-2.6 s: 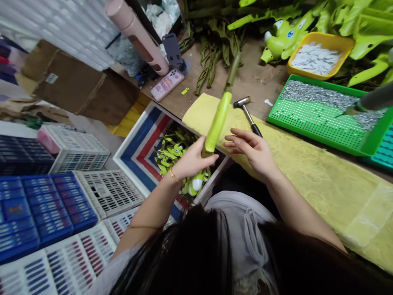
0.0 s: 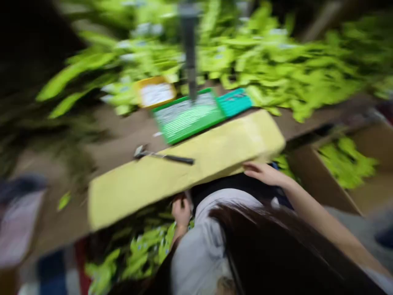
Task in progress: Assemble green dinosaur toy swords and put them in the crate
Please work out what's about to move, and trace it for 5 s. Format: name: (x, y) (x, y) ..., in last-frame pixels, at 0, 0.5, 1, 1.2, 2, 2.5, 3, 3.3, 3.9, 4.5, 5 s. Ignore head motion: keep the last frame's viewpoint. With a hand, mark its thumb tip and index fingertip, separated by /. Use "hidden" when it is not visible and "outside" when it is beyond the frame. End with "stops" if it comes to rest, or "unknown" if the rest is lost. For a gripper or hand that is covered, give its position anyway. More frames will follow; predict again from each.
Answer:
hammer with black grip: (163, 157) (163, 157) (163, 157) (163, 157) (163, 157) (163, 157) (163, 157) (163, 157) (163, 157) (163, 157) (144, 162)
hollow green dinosaur shell half: hidden hidden (359, 168) (392, 145) (233, 124) (231, 124) (229, 126) (230, 126) (243, 123) (236, 139) (234, 140)
right hand: (248, 172)/(245, 167) (341, 166)/(345, 163) (360, 164)/(360, 166) (392, 137)/(389, 139) (238, 96)/(236, 97) (233, 102)/(230, 101) (232, 114)/(231, 117) (231, 117)/(231, 108) (251, 119)/(248, 118) (243, 140)/(245, 140) (236, 139)/(236, 136)

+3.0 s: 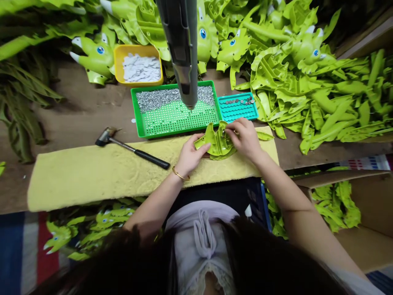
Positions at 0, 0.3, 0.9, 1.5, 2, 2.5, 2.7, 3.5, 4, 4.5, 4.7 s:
hammer with black grip: (131, 149) (131, 149) (131, 149) (131, 149) (103, 155) stops
hollow green dinosaur shell half: (219, 141) (220, 141) (233, 146) (221, 160) (220, 159) (219, 159) (218, 159) (221, 156) (223, 152) (228, 147) (229, 147)
olive cutout sword blade: hidden hidden hidden hidden hidden (23, 147) outside (119, 151) (154, 173) (169, 156) (169, 156)
left hand: (213, 144)/(207, 136) (214, 145)/(208, 137) (228, 146)/(224, 133) (228, 152)/(225, 140) (101, 166)/(107, 160) (37, 169)/(16, 162) outside (150, 169)/(154, 158) (202, 173)/(200, 159) (213, 161)/(210, 145) (212, 162)/(210, 145)
right hand: (226, 128)/(225, 130) (225, 131)/(228, 119) (244, 145)/(243, 140) (229, 165)/(231, 165) (221, 161)/(224, 154) (224, 160)/(227, 156) (223, 162)/(228, 158) (227, 158)/(225, 155) (233, 157)/(232, 153) (229, 157)/(227, 155) (228, 158)/(226, 156)

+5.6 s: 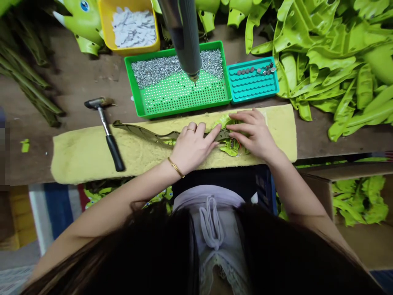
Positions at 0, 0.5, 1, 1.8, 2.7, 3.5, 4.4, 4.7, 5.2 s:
hollow green dinosaur shell half: (228, 133) (229, 133) (223, 133) (234, 127) (234, 129) (235, 130) (237, 130) (237, 129) (229, 128)
left hand: (215, 142)/(219, 125) (169, 139)/(167, 136) (157, 136)/(141, 130) (225, 133)/(224, 139) (223, 153)/(225, 147) (229, 159)/(227, 148) (232, 145)/(225, 148) (236, 142)/(226, 146) (226, 142)/(217, 146)
right hand: (230, 134)/(227, 128) (231, 133)/(228, 128) (229, 135)/(225, 130) (228, 140)/(224, 136) (227, 146)/(226, 147) (237, 153)/(236, 149) (236, 152)/(234, 149) (237, 153)/(233, 150) (229, 151)/(226, 151)

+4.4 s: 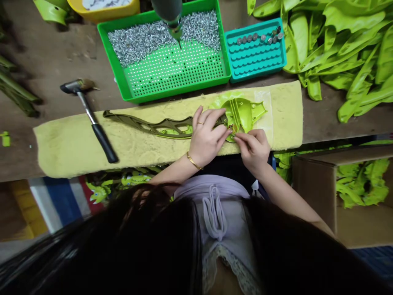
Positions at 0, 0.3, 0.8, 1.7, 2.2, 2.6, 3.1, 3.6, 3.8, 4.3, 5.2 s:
hollow green dinosaur shell half: (236, 115) (237, 113) (228, 112) (221, 118) (221, 118) (221, 118) hidden hidden hidden hidden hidden
olive cutout sword blade: (166, 128) (164, 127) (157, 128) (150, 126) (164, 129) (154, 127) (148, 126) (148, 126) (148, 126) (125, 116) (87, 133)
green dinosaur face shell with blue eye: hidden hidden hidden hidden hidden hidden (218, 140) (215, 117) (213, 117) (212, 123) (222, 96)
left hand: (232, 131)/(224, 135) (235, 127)/(225, 132) (225, 128)/(215, 133) (217, 144)/(213, 129) (210, 131)/(201, 124) (210, 146)/(209, 128) (165, 140)/(180, 131) (162, 144)/(157, 143) (162, 144)/(158, 141) (155, 119)/(153, 124) (171, 121)/(175, 106)
right hand: (236, 139)/(234, 135) (237, 140)/(233, 136) (229, 138)/(225, 138) outside unknown

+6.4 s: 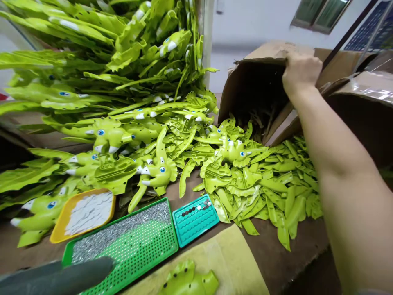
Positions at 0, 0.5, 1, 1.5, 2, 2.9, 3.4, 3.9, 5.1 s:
green dinosaur face shell with blue eye: (187, 283) (187, 283) outside outside outside outside outside outside outside
open brown cardboard box: (267, 92) (253, 136) stops
olive cutout sword blade: hidden hidden (273, 142) (272, 237) (291, 241) (286, 279) (286, 254) (243, 201) (226, 229)
right hand: (284, 66)/(288, 67) (243, 121)/(252, 115) (295, 149)/(289, 141) outside/(224, 279) outside/(223, 270) outside/(216, 288) outside (234, 226)/(233, 221) (203, 174)/(204, 173)

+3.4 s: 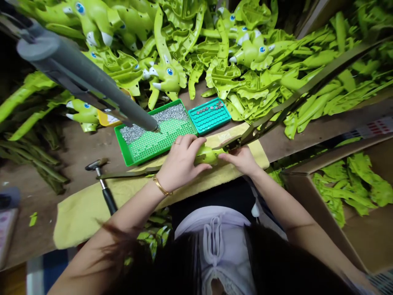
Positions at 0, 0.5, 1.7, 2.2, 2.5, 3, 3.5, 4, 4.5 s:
olive cutout sword blade: (138, 173) (111, 176) (63, 197) (84, 194) (85, 199) (107, 190) (129, 180) (153, 170) (153, 170)
green dinosaur face shell with blue eye: (206, 156) (199, 151) (180, 157) (186, 156) (184, 159) (179, 173) (209, 154) stops
olive cutout sword blade: (292, 102) (253, 87) (234, 102) (244, 72) (245, 69) (257, 80) (252, 79) (245, 95) (246, 102)
short olive plastic piece: hidden hidden (215, 80) (220, 135) (212, 137) (219, 142) (226, 147) hidden hidden
small curved green cover: hidden hidden hidden hidden hidden hidden hidden (290, 127) (241, 121)
left hand: (210, 164)/(206, 140) (205, 159)/(204, 144) (194, 163)/(193, 150) (208, 150)/(203, 140) (209, 150)/(204, 140) (207, 165)/(205, 127) (219, 144)/(211, 137) (228, 132)/(219, 133) (230, 134)/(227, 119)
right hand: (217, 159)/(214, 149) (241, 112)/(240, 112) (210, 71)/(211, 74) (216, 145)/(216, 135) (212, 142)/(210, 131) (199, 152)/(203, 142) (218, 147)/(219, 142) (280, 104)/(277, 102) (254, 107)/(236, 104)

